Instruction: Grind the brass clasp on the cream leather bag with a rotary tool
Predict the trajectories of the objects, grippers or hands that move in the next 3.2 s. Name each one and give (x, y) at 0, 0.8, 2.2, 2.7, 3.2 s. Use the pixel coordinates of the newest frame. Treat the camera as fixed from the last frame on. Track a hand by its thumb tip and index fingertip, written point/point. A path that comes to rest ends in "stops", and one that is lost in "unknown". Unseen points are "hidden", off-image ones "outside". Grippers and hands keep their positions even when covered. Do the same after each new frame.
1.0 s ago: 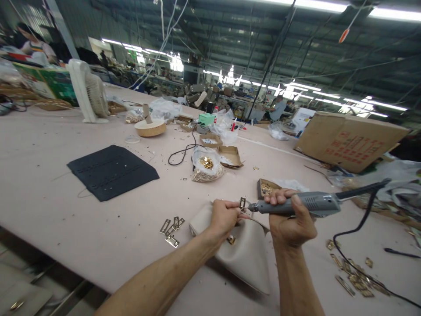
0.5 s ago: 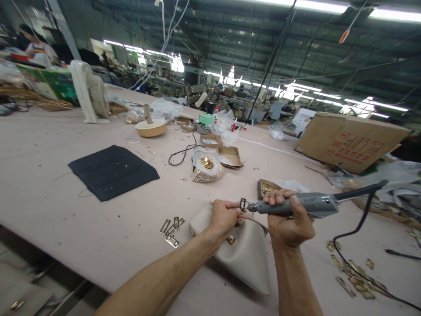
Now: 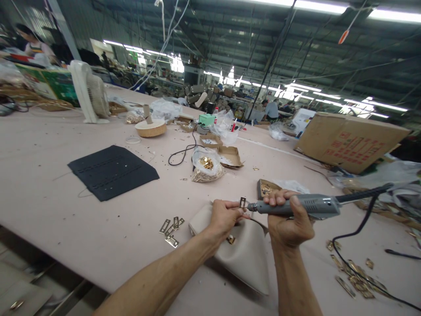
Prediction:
grey corded rotary tool: (299, 207) (301, 208) (296, 210) (286, 213) (289, 216)
right hand: (293, 201)/(287, 201) (295, 201)/(290, 203) (283, 205)/(282, 205) (263, 210)/(265, 208) (261, 210)/(264, 217)

